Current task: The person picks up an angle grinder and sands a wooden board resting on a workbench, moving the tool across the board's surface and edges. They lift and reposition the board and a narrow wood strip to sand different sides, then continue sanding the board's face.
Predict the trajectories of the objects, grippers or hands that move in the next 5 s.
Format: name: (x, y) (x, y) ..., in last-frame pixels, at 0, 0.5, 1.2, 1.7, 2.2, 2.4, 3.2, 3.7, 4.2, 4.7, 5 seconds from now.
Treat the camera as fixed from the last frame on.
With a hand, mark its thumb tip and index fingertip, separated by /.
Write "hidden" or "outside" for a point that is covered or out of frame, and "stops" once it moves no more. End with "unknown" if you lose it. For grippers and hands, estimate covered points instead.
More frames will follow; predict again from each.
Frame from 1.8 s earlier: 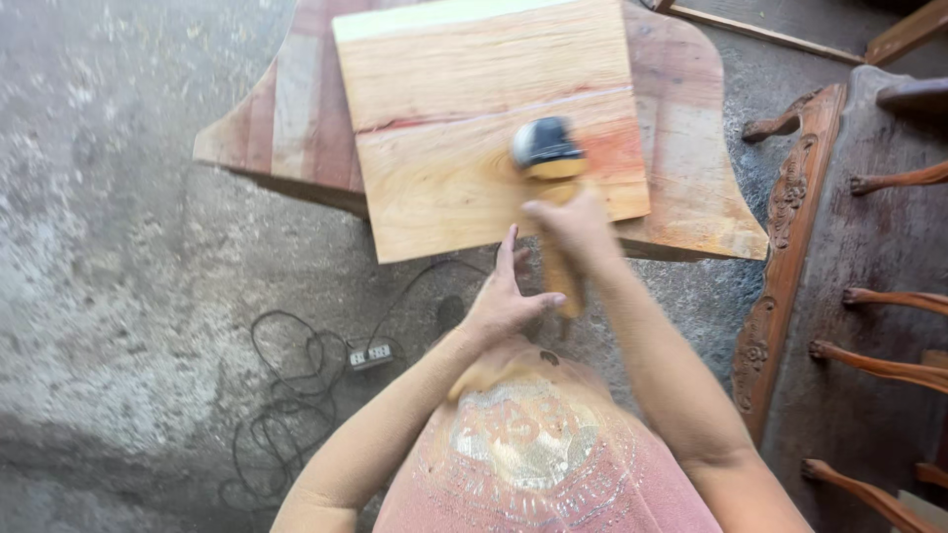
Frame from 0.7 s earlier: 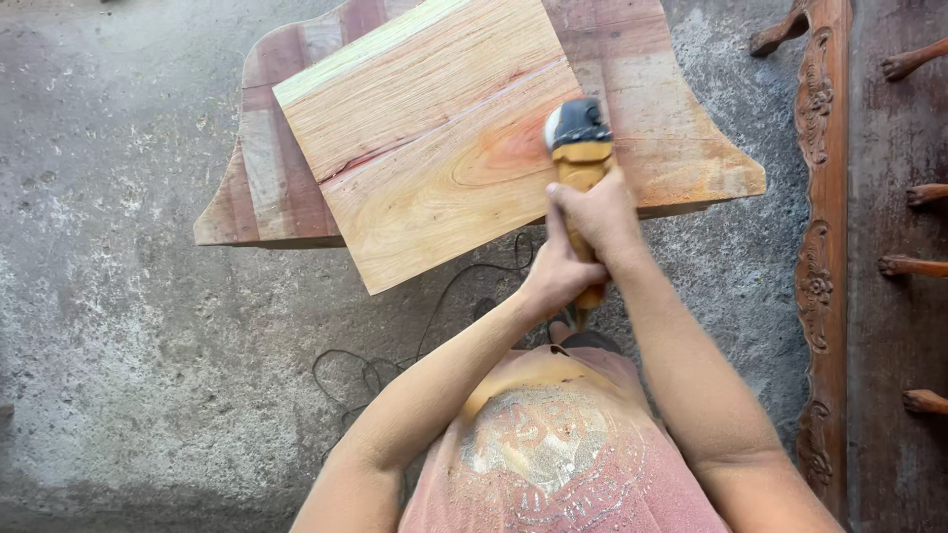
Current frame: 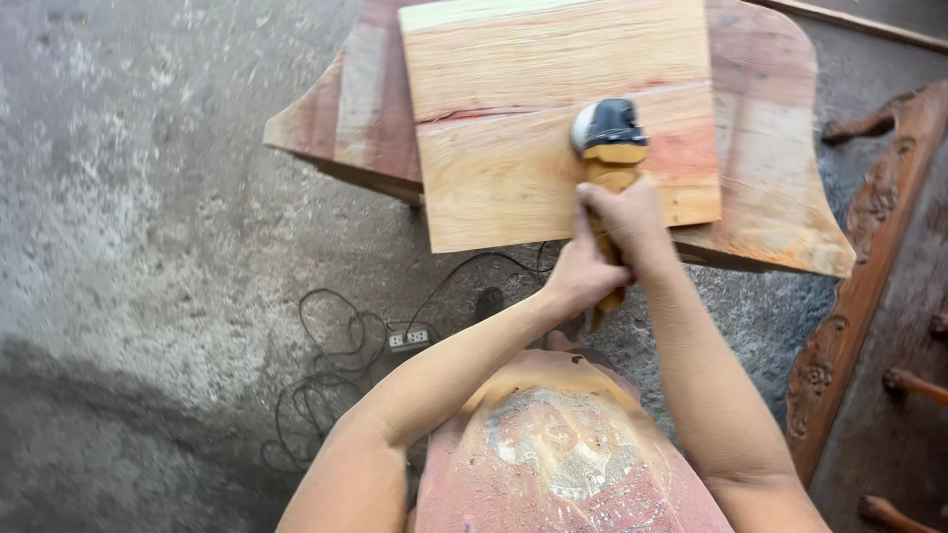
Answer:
yellow and black angle grinder: (610, 190) (501, 198) (551, 225) (453, 193) (575, 193) (649, 195) (523, 166) (703, 165) (459, 148) (635, 139) (619, 132)
light wooden board with red streak: (564, 114) (564, 114) (569, 119) (547, 104) (548, 101) (546, 100) (547, 102) (550, 104) (550, 98) stops
left hand: (629, 273)/(568, 198) (555, 257)/(484, 201) (466, 246)/(468, 246) (441, 223)/(444, 217) (442, 227)/(447, 223) (440, 226)/(442, 218) (444, 213)/(441, 200) (443, 216)/(440, 201) (446, 204)/(439, 196) stops
right hand: (584, 184)/(605, 169) (475, 205)/(495, 184) (526, 243)/(545, 214) (426, 205)/(455, 179) (550, 202)/(577, 180) (624, 198)/(647, 182) (493, 179)/(519, 156) (678, 158)/(698, 154) (436, 164)/(459, 137) (609, 140)/(630, 127) (599, 129)/(619, 118)

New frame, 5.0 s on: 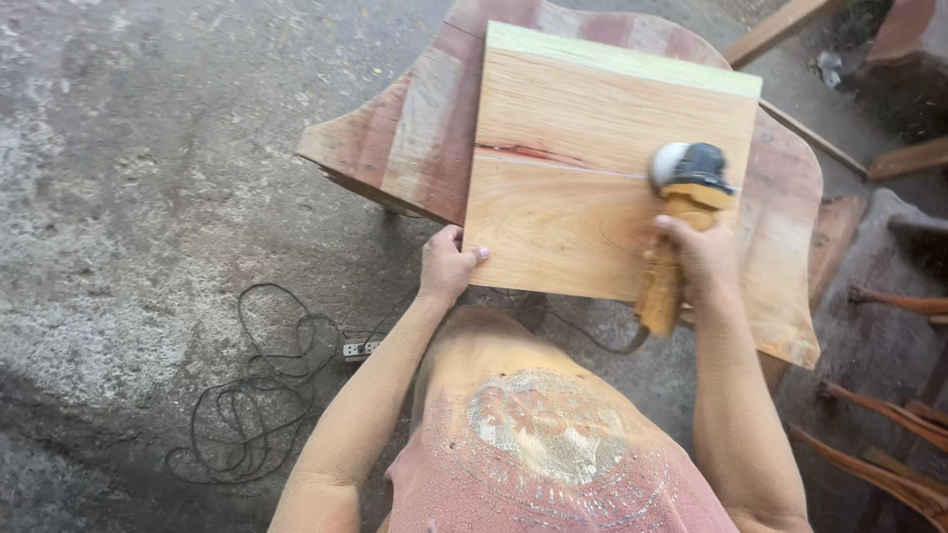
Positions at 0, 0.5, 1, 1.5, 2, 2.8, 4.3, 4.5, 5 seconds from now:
yellow and black angle grinder: (678, 227) (567, 190) (726, 222) (527, 158) (706, 192) (574, 151) (675, 144) (731, 160) (525, 93)
left hand: (485, 250)/(474, 237) (485, 252)/(474, 241) (474, 221)/(452, 200) (482, 175)/(475, 172) (482, 178)/(470, 176) (488, 175)/(473, 153) stops
right hand: (663, 220)/(677, 211) (542, 198)/(556, 176) (704, 210)/(713, 214) (505, 169)/(526, 148) (686, 185)/(700, 177) (549, 156)/(565, 138) (655, 142)/(667, 137) (711, 148)/(719, 148) (503, 103)/(517, 92)

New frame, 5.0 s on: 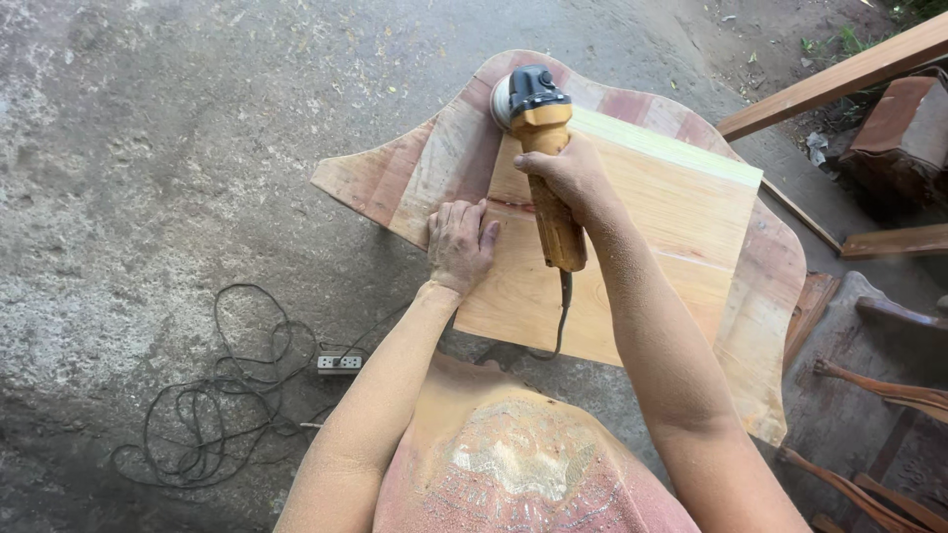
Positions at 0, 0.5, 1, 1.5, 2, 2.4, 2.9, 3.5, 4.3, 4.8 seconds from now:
yellow and black angle grinder: (544, 157) (695, 207) (749, 235) (544, 159) (738, 234) (641, 218) (605, 204) (713, 277) (668, 248) (660, 275)
right hand: (522, 164)/(536, 154) (675, 201)/(688, 192) (736, 219)/(746, 217) (524, 165)/(535, 151) (723, 219)/(733, 217) (621, 210)/(634, 203) (581, 205)/(593, 194) (696, 263)/(704, 259) (646, 247)/(659, 237) (641, 265)/(647, 265)

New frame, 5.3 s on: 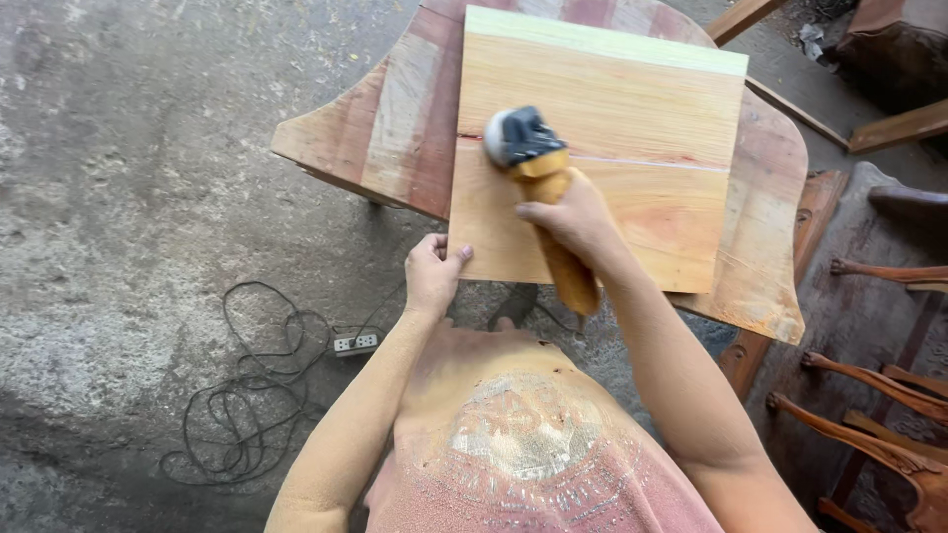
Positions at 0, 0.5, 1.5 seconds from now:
yellow and black angle grinder: (547, 197) (705, 246) (647, 199)
left hand: (467, 248)/(459, 243) (488, 266)/(463, 234) (665, 284)/(638, 202)
right hand: (523, 212)/(540, 192) (685, 230)/(694, 231) (619, 187)/(660, 187)

